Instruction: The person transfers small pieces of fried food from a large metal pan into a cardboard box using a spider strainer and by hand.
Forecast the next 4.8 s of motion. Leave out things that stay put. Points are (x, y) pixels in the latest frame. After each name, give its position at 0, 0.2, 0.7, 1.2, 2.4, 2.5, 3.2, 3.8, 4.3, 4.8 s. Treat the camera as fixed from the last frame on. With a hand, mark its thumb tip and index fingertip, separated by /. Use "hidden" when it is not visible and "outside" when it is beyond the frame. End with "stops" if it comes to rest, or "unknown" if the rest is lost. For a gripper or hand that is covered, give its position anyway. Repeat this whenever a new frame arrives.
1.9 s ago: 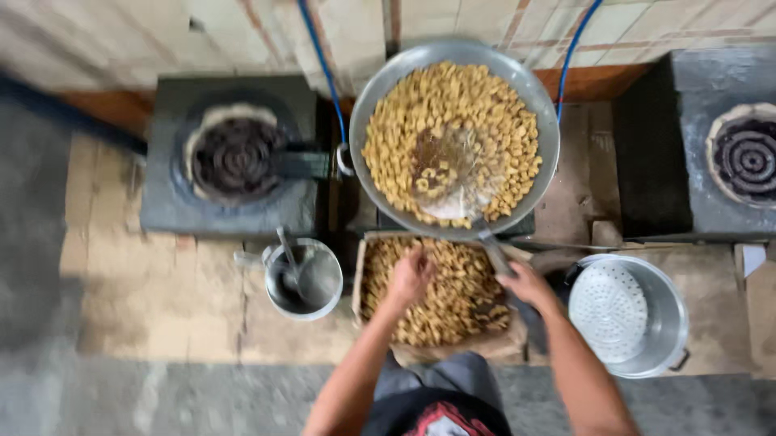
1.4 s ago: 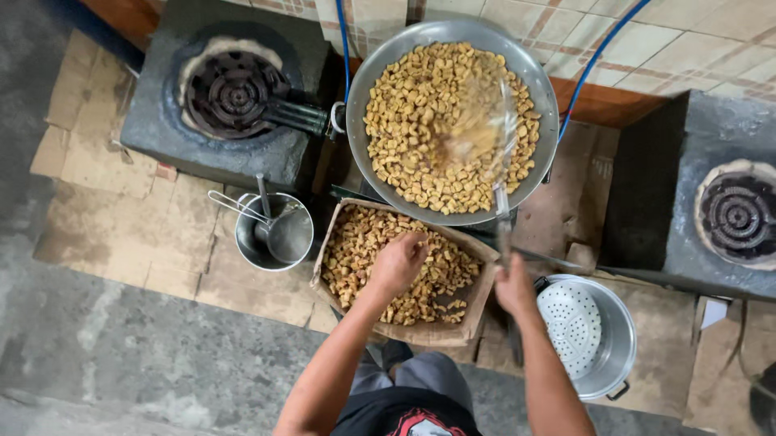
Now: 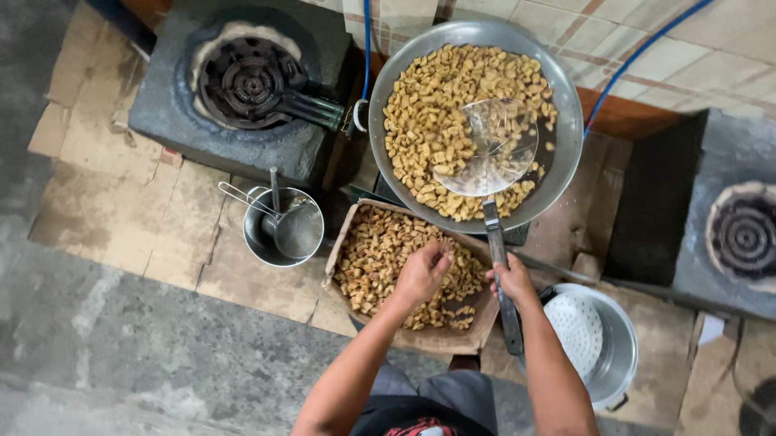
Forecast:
long-handled wire spider strainer: (487, 155) (504, 153) (593, 81) (544, 135) (572, 39) (572, 37) (541, 110) (537, 91) (521, 49) (535, 93)
left hand: (452, 258)/(449, 255) (472, 259)/(469, 255) (542, 262)/(530, 251) (529, 266)/(519, 255) (585, 224)/(570, 218) (589, 224)/(575, 218) (586, 240)/(572, 232) (584, 224)/(569, 218) (592, 205)/(577, 201) (583, 187)/(571, 184)
right hand: (497, 263)/(494, 258) (520, 252)/(519, 245) (611, 201)/(621, 179) (573, 231)/(566, 216) (651, 136)/(646, 112) (643, 132)/(640, 109) (639, 205)/(632, 178) (611, 154)/(605, 149) (601, 65)/(596, 57) (692, 136)/(673, 113)

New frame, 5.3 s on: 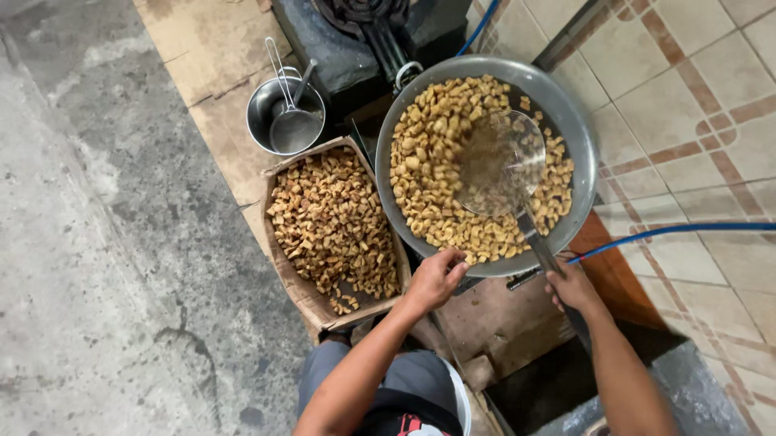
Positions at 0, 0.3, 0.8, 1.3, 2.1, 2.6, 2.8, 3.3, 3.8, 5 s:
long-handled wire spider strainer: (503, 170) (512, 134) (472, 124) (516, 166) (494, 163) (592, 175) (547, 214) (498, 191) (462, 181) (453, 191)
left hand: (466, 264)/(462, 255) (460, 266)/(456, 260) (460, 268)/(455, 260) (449, 270)/(445, 263) (447, 275)/(443, 266) (438, 280)/(436, 271) (425, 276)/(425, 267) (375, 253)/(379, 248) (344, 239)/(349, 235) (296, 161)/(302, 166)
right hand: (547, 275)/(544, 259) (563, 239)/(560, 221) (564, 180)/(559, 165) (616, 308)/(620, 275) (526, 271)/(531, 257) (536, 314)/(562, 296) (480, 292)/(499, 278) (431, 285)/(453, 274) (408, 273)/(420, 265) (352, 225)/(374, 234)

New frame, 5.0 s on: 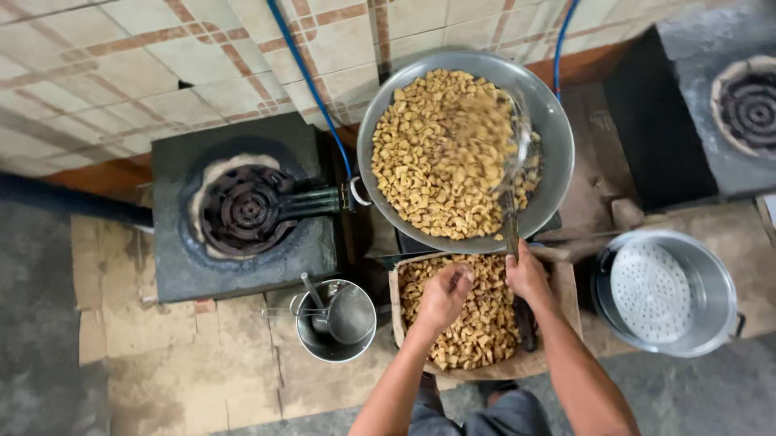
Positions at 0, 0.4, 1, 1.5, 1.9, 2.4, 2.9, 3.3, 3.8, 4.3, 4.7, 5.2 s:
long-handled wire spider strainer: (509, 151) (465, 140) (512, 152) (508, 185) (477, 163) (461, 178) (489, 196) (449, 243) (398, 177) (408, 178) (454, 190) (436, 201)
left hand: (470, 276)/(468, 273) (457, 276)/(452, 270) (476, 291)/(469, 277) (415, 303)/(417, 290) (373, 296)/(377, 282) (378, 290)/(383, 279) (361, 286)/(367, 276) (316, 275)/(327, 267) (277, 244)/(288, 235) (313, 259)/(321, 250) (377, 274)/(377, 262) (420, 300)/(418, 296)
right hand: (508, 253)/(519, 236) (494, 265)/(500, 243) (533, 275)/(543, 254) (448, 264)/(468, 251) (441, 275)/(461, 256) (431, 276)/(440, 264) (423, 318)/(453, 303) (326, 273)/(351, 278) (310, 284)/(339, 274) (348, 278)/(366, 267) (406, 308)/(428, 292) (419, 304)/(421, 294)

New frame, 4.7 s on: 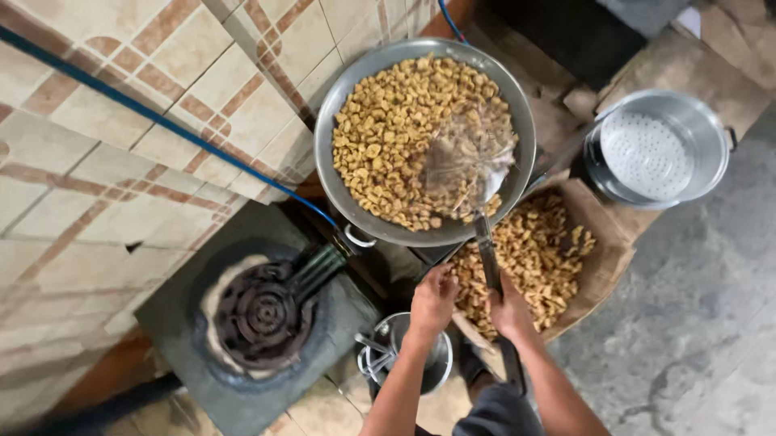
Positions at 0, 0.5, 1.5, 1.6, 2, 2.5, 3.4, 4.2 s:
long-handled wire spider strainer: (470, 163) (455, 181) (456, 178) (455, 179) (470, 168) (484, 146) (481, 72) (438, 92)
left hand: (454, 275)/(447, 264) (492, 275)/(486, 272) (542, 269)/(534, 274) (550, 265)/(532, 270) (552, 246)/(530, 228) (544, 223)/(523, 205) (560, 181)/(538, 167) (535, 203)/(517, 196)
right hand: (492, 289)/(500, 264) (496, 279)/(491, 269) (539, 277)/(539, 269) (543, 270)/(546, 270) (555, 257)/(555, 237) (573, 234)/(571, 210) (573, 139)/(569, 126) (540, 130)/(533, 116)

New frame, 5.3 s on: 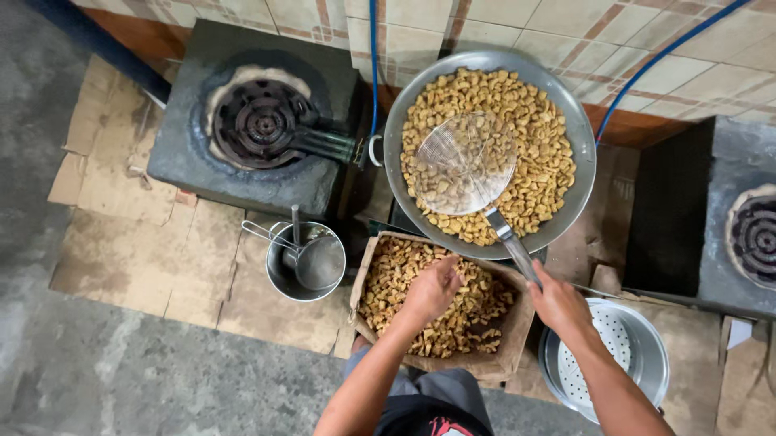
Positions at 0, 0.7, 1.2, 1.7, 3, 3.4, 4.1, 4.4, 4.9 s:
long-handled wire spider strainer: (468, 167) (462, 163) (474, 186) (462, 191) (521, 170) (523, 135) (463, 114) (446, 138) (454, 165)
left hand: (459, 276)/(454, 256) (455, 285)/(447, 269) (460, 283)/(457, 265) (472, 275)/(468, 253) (480, 248)/(478, 228) (458, 237)/(460, 217) (430, 221)/(431, 202) (421, 251)/(421, 234) (449, 269)/(444, 266)
right hand: (526, 277)/(533, 252) (527, 273)/(530, 250) (543, 303)/(545, 276) (518, 292)/(523, 271) (542, 272)/(550, 264) (535, 221)/(544, 214) (478, 208)/(486, 198) (473, 236)/(479, 223) (500, 251)/(504, 238)

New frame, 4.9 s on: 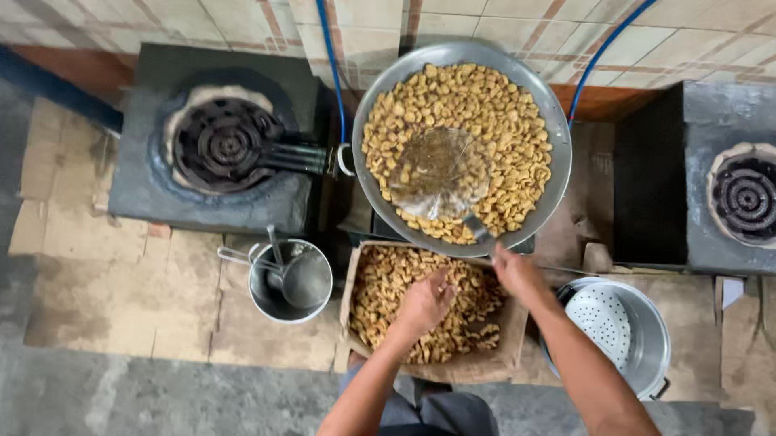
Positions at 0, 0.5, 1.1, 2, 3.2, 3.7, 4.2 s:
long-handled wire spider strainer: (441, 177) (475, 200) (512, 158) (454, 106) (457, 194) (484, 200) (506, 182)
left hand: (452, 287)/(446, 283) (499, 298)/(493, 279) (489, 281)/(487, 262) (438, 253)/(436, 236) (464, 278)/(456, 276) (494, 285)/(490, 263) (485, 270)/(481, 254)
right hand: (499, 258)/(500, 244) (545, 281)/(546, 264) (546, 269)/(553, 259) (474, 199)/(474, 193) (511, 283)/(513, 265) (548, 293)/(550, 273) (537, 277)/(544, 265)

